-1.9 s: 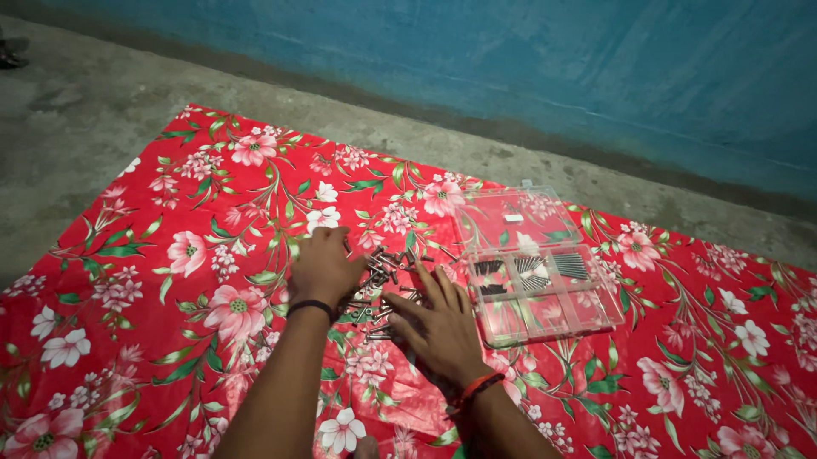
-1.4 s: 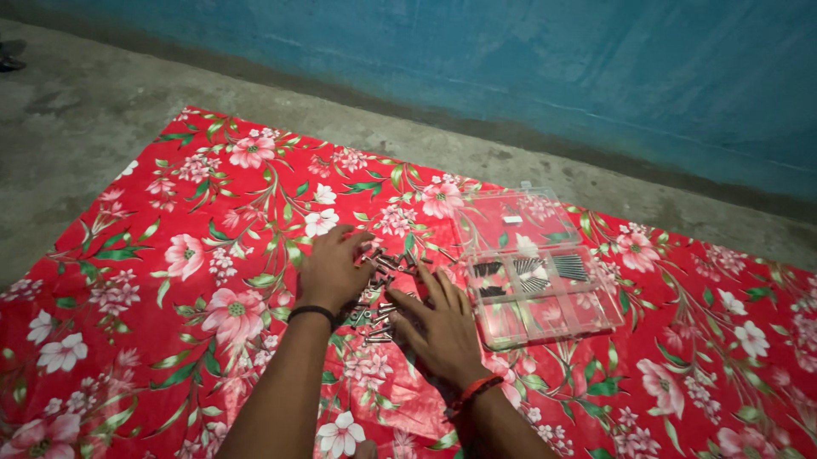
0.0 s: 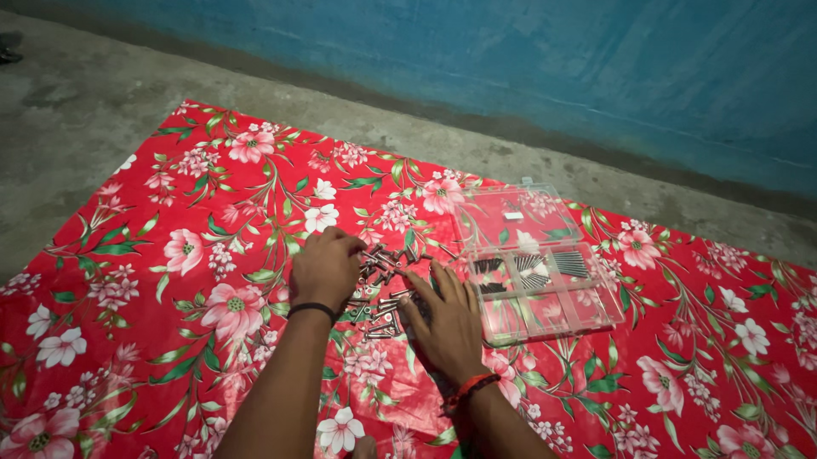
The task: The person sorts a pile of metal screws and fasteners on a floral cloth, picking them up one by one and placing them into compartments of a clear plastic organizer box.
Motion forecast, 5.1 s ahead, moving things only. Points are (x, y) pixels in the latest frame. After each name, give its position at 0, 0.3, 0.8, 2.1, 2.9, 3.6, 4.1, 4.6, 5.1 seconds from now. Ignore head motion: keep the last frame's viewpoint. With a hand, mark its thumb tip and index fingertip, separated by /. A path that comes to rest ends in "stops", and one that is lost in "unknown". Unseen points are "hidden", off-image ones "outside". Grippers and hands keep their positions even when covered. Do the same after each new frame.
left hand: (357, 259)/(362, 250) (366, 270)/(363, 258) (368, 233)/(369, 232) (334, 259)/(332, 259) (346, 254)/(338, 249) (361, 276)/(357, 277) (353, 282)/(350, 273) (352, 260)/(356, 257) (339, 259)/(342, 254)
right hand: (405, 303)/(411, 272) (405, 304)/(411, 273) (406, 304)/(411, 273) (441, 285)/(435, 270) (451, 285)/(441, 272) (454, 285)/(440, 285) (420, 322)/(421, 308) (414, 317)/(417, 297) (427, 310)/(430, 302)

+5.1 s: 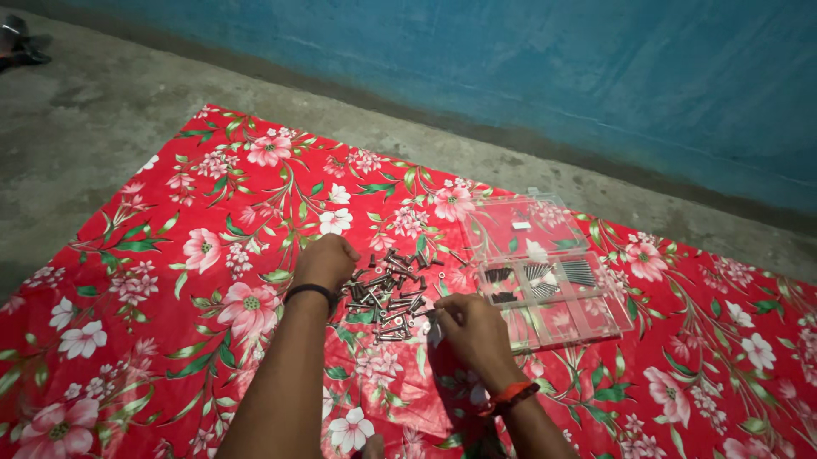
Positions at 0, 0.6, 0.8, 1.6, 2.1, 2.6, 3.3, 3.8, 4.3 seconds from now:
silver screw: (430, 311) (459, 292) (475, 277) (499, 292) (488, 310) (489, 312) (537, 306) stops
left hand: (352, 262)/(355, 257) (365, 261)/(364, 259) (359, 258)/(363, 256) (433, 247)/(436, 245) (411, 237)/(415, 234) (410, 239)/(413, 237) (420, 247)/(420, 249) (419, 248)/(417, 249) (406, 242)/(409, 239)
right hand: (439, 314)/(442, 306) (462, 296)/(467, 291) (481, 277)/(477, 270) (502, 303)/(507, 293) (492, 316)/(501, 308) (500, 311)/(505, 306) (542, 315)/(548, 309) (547, 313)/(552, 307) (549, 308)/(555, 301)

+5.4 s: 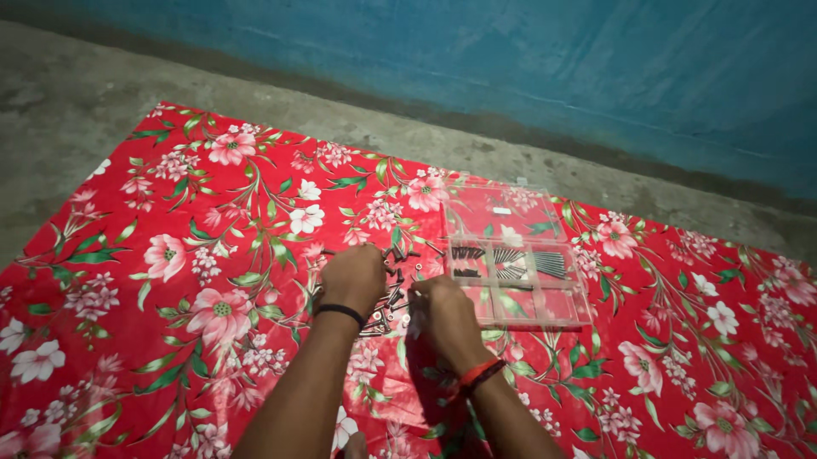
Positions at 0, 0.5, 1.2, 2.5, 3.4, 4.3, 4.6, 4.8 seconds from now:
silver screw: hidden (417, 258) (528, 271) (525, 287) hidden (528, 294) stops
left hand: (375, 278)/(375, 273) (406, 266)/(408, 266) (428, 267)/(426, 265) (427, 267)/(422, 268) (365, 238)/(365, 238) (328, 294)/(328, 296) (331, 302)/(320, 287) (330, 307)/(320, 293)
right hand: (413, 301)/(411, 289) (425, 275)/(414, 272) (534, 279)/(539, 271) (531, 292)/(538, 280) (511, 274)/(515, 263) (390, 316)/(386, 303) (399, 312)/(396, 303) (401, 311)/(398, 304)

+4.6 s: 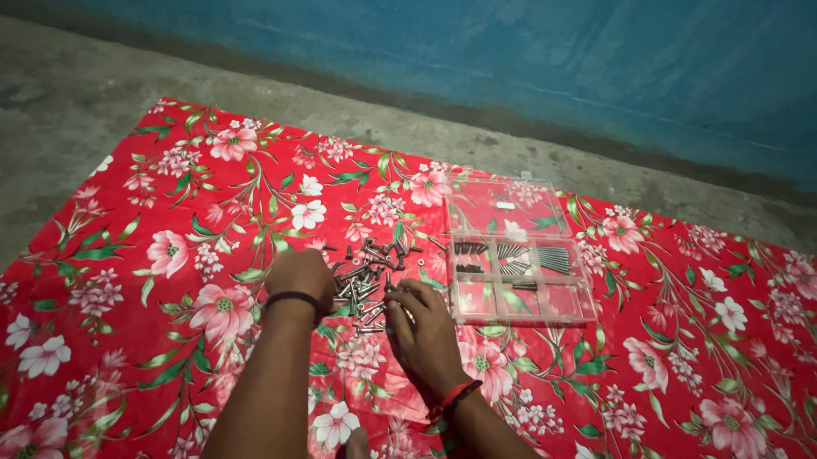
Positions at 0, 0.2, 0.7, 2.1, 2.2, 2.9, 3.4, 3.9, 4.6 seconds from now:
silver screw: hidden hidden (408, 255) (533, 234) (525, 247) (526, 281) (527, 279) (526, 282) (525, 286)
left hand: (327, 295)/(316, 280) (327, 300)/(316, 286) (397, 254)/(395, 254) (483, 244)/(488, 226) (485, 257)/(491, 241) (493, 276)/(499, 263) (485, 271)/(489, 259) (356, 220)/(358, 211) (349, 264)/(338, 262)
right hand: (395, 305)/(392, 295) (397, 304)/(394, 297) (423, 263)/(413, 253) (542, 239)/(540, 229) (538, 257)/(535, 247) (533, 292)/(538, 285) (531, 288)/(538, 281) (506, 260)/(507, 250) (381, 343)/(393, 291)

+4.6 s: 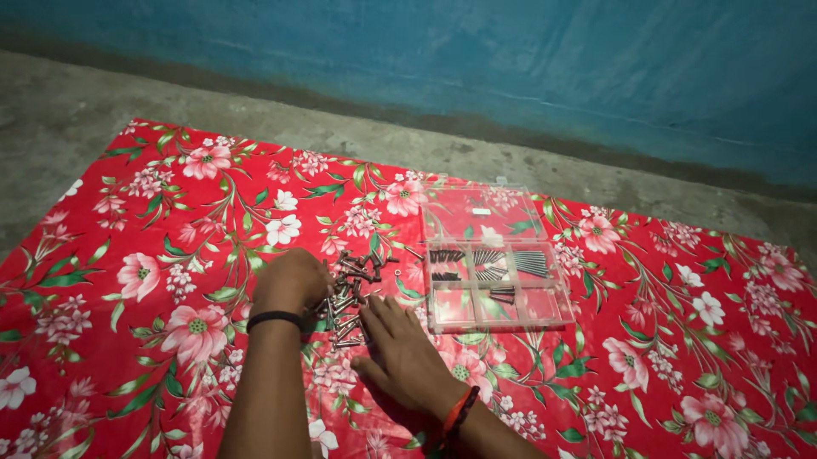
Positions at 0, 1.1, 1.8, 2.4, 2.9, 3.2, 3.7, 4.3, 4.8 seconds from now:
left hand: (325, 280)/(315, 279) (370, 295)/(357, 291) (445, 282)/(438, 276) (440, 280)/(439, 274) (332, 227)/(335, 224) (313, 272)/(319, 267) (329, 311)/(323, 291) (314, 302)/(307, 300) (316, 301)/(310, 299)
right hand: (358, 361)/(370, 307) (369, 348)/(388, 295) (506, 294)/(507, 288) (504, 304)/(508, 294) (498, 275)/(502, 267) (373, 327)/(375, 299) (352, 365)/(357, 314) (363, 354)/(382, 305) (353, 368)/(375, 307)

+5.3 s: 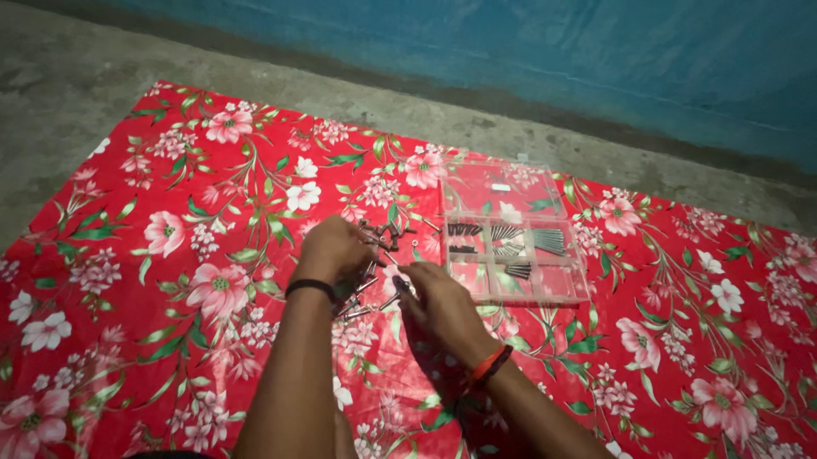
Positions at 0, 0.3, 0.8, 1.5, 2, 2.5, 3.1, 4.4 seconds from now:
silver screw: (380, 249) (413, 256) (425, 268) (481, 246) (513, 273) (515, 271) (514, 272) (514, 279)
left hand: (372, 256)/(363, 249) (412, 254)/(407, 256) (417, 261)/(416, 266) (428, 243)/(423, 244) (452, 250)/(453, 247) (454, 251)/(454, 248) stops
right hand: (405, 296)/(402, 270) (413, 273)/(410, 253) (435, 273)/(436, 269) (489, 253)/(490, 243) (519, 275)/(521, 267) (521, 278)/(526, 273) (522, 282)/(526, 265) (528, 269)/(524, 265)

